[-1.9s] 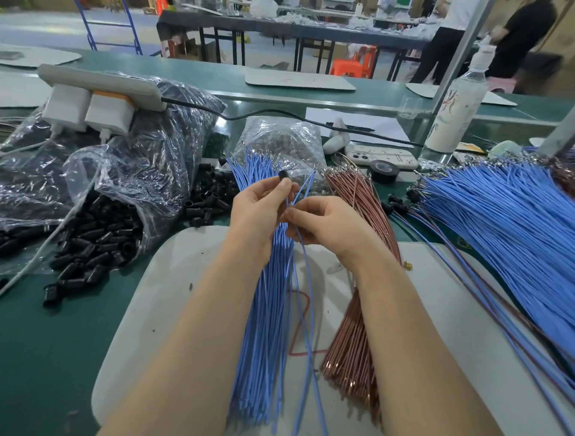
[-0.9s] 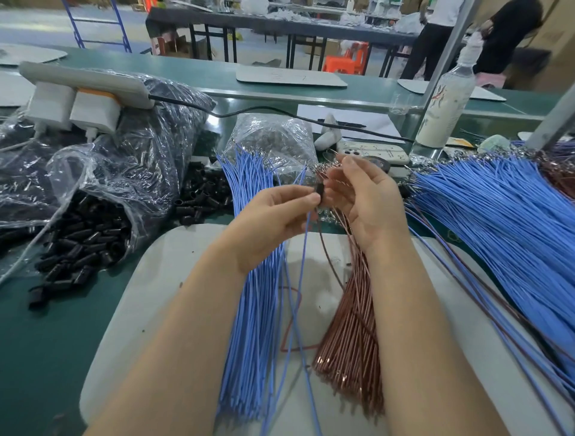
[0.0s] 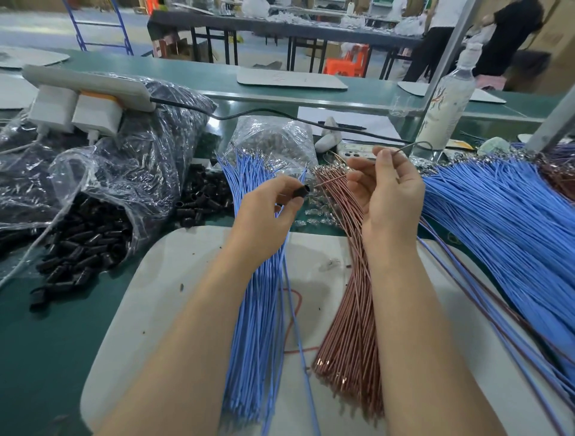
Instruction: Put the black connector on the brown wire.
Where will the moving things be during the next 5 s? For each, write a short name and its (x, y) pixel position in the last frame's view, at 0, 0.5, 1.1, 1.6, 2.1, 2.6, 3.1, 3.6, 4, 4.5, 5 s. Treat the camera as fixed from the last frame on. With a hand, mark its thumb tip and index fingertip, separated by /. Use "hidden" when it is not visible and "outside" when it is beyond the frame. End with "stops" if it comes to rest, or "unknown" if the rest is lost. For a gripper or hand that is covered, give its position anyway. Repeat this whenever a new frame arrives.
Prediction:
black connector: (302, 191) (305, 195) (305, 190) (291, 181) (276, 171) (281, 169) (279, 165) (274, 167) (286, 182) (292, 187) (292, 177)
brown wire: (392, 151) (398, 136) (375, 152) (245, 207) (281, 284) (281, 295) (280, 299) (278, 299) (272, 301) stops
right hand: (384, 150)/(372, 148) (368, 150)/(355, 153) (315, 172)/(311, 185) (232, 233)/(210, 214) (277, 193)/(281, 199) (278, 214)/(278, 220) (273, 223)/(274, 230) (286, 212)/(282, 222) (323, 213)/(316, 210) (309, 196)/(306, 194) (307, 214)/(306, 215)

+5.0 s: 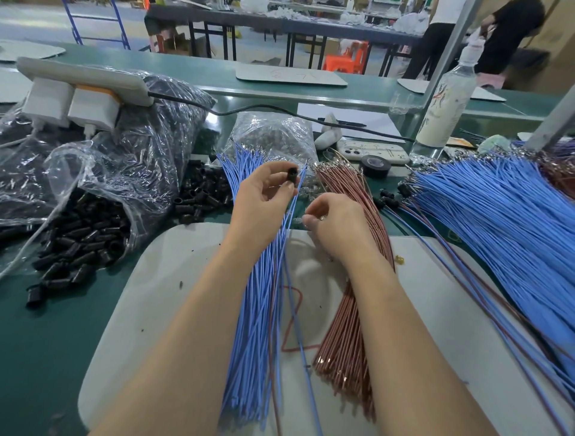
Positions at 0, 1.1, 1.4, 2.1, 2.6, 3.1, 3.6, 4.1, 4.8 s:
black connector: (292, 173) (294, 179) (298, 183) (306, 188) (313, 186) (308, 191) (299, 190) (301, 187) (318, 185)
brown wire: (271, 301) (272, 302) (271, 300) (271, 304) (257, 306) (269, 307) (268, 306) (270, 305) (265, 304)
left hand: (290, 185)/(303, 168) (293, 188)/(304, 171) (294, 191)/(306, 177) (303, 192)/(318, 180) (307, 190)/(313, 192) (310, 198)/(315, 191) (300, 196)/(307, 187) (296, 196)/(308, 186) (313, 190)/(318, 184)
right hand: (306, 211)/(306, 212) (316, 191)/(309, 184) (320, 177)/(319, 172) (318, 177)/(311, 175) (321, 175)/(321, 177) (315, 178)/(312, 171) (320, 174)/(321, 175) (311, 183)/(308, 179) (327, 168)/(325, 169)

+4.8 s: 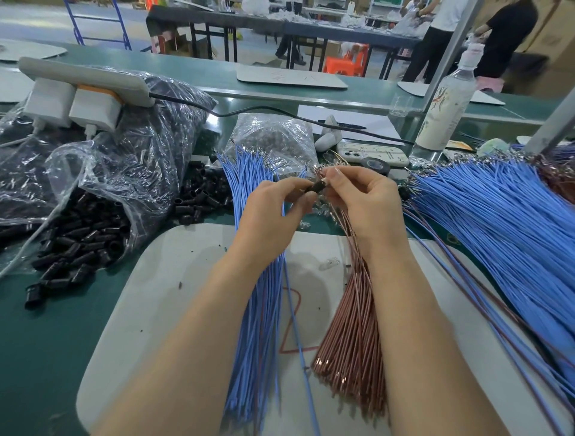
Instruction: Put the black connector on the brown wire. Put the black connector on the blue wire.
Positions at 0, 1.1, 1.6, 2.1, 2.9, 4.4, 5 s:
black connector: (318, 186) (310, 196) (313, 150) (399, 63) hidden hidden hidden
blue wire: (275, 297) (276, 298) (292, 294) (485, 177) hidden hidden hidden
brown wire: (264, 306) (255, 307) (258, 293) (480, 171) hidden hidden hidden
left hand: (313, 191)/(319, 186) (315, 199)/(315, 200) (315, 157)/(319, 157) (409, 67)/(416, 81) (409, 124)/(421, 121) (265, 176)/(259, 179) (261, 172)/(261, 175)
right hand: (327, 170)/(326, 171) (313, 185)/(310, 191) (331, 171)/(304, 183) (501, 197)/(487, 192) (399, 174)/(398, 176) (266, 224)/(292, 236) (264, 228)/(277, 243)

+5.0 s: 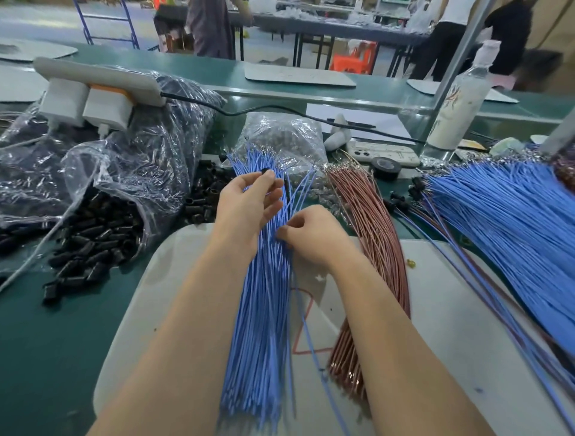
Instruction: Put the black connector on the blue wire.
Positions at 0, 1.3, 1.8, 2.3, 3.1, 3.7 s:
black connector: (265, 171) hidden (329, 217) (317, 208) (308, 197) (304, 197)
blue wire: (280, 238) (364, 197) (388, 180) (391, 175) (402, 159) (415, 137)
left hand: (270, 172)/(270, 175) (287, 181)/(291, 185) (330, 213)/(335, 221) (314, 205)/(324, 212) (305, 204)/(314, 194) (302, 201)/(312, 189)
right hand: (273, 228)/(286, 243) (362, 148)/(353, 149) (392, 174)/(392, 170) (384, 170)/(381, 169) (387, 159)/(384, 158) (378, 150)/(374, 151)

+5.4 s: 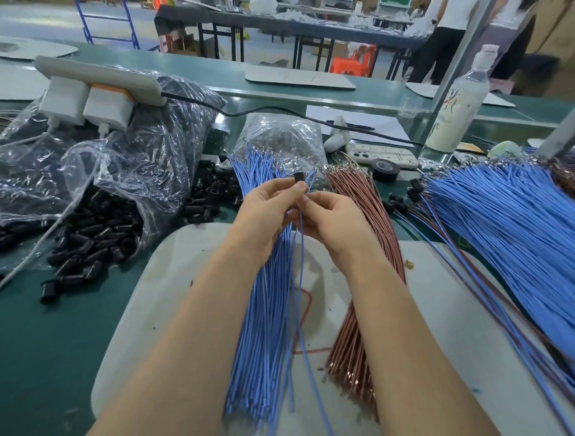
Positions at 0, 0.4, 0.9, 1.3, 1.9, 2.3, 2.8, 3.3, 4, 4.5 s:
black connector: (299, 177) (290, 171) (273, 167) (275, 167) (326, 188) (295, 171) (311, 197) (315, 203) (314, 204) (318, 186)
blue wire: (301, 288) (303, 291) (280, 290) (286, 291) (313, 295) (309, 289) (297, 301) (296, 305) (296, 307) (283, 303)
brown wire: hidden hidden hidden (347, 222) (312, 245) (304, 225) (404, 172) (421, 161) (433, 129) (388, 153)
left hand: (303, 186)/(302, 184) (296, 180)/(293, 178) (276, 175)/(280, 175) (277, 174)/(281, 175) (324, 198)/(331, 196) (300, 180)/(304, 177) (309, 203)/(314, 195) (310, 207)/(319, 199) (312, 208)/(318, 201) (318, 190)/(321, 182)
right hand: (285, 226)/(277, 241) (279, 207)/(267, 207) (299, 196)/(300, 215) (347, 216)/(345, 208) (361, 170)/(356, 171) (304, 209)/(299, 216) (425, 159)/(419, 162) (426, 157)/(420, 161) (394, 149)/(388, 155) (337, 167)/(333, 175)

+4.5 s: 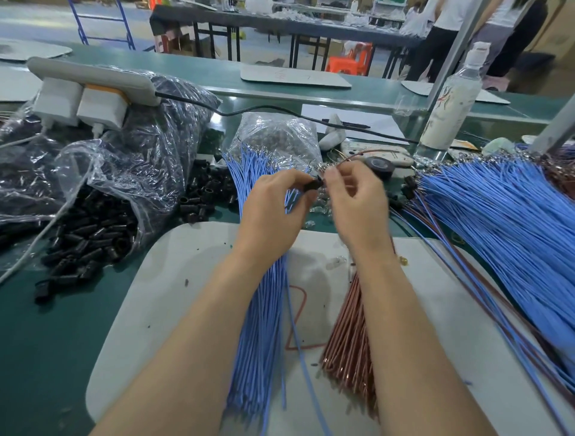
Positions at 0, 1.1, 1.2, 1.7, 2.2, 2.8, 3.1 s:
black connector: (313, 184) (276, 168) (282, 168) (298, 175) (303, 176) (314, 186) (314, 189)
blue wire: (279, 301) (273, 291) (273, 290) (282, 297) (284, 295) (277, 294) (276, 293)
brown wire: (382, 151) (280, 204) (285, 276) (290, 279) stops
left hand: (313, 188)/(316, 180) (279, 178)/(287, 179) (287, 181)/(293, 178) (305, 177)/(303, 171) (307, 185)/(307, 173) (312, 199)/(321, 183) (312, 202)/(325, 184)
right hand: (331, 165)/(328, 173) (234, 200)/(232, 217) (263, 188)/(269, 203) (297, 205)/(297, 214) (295, 209)/(294, 219) (312, 200)/(306, 200) (312, 202)/(306, 202)

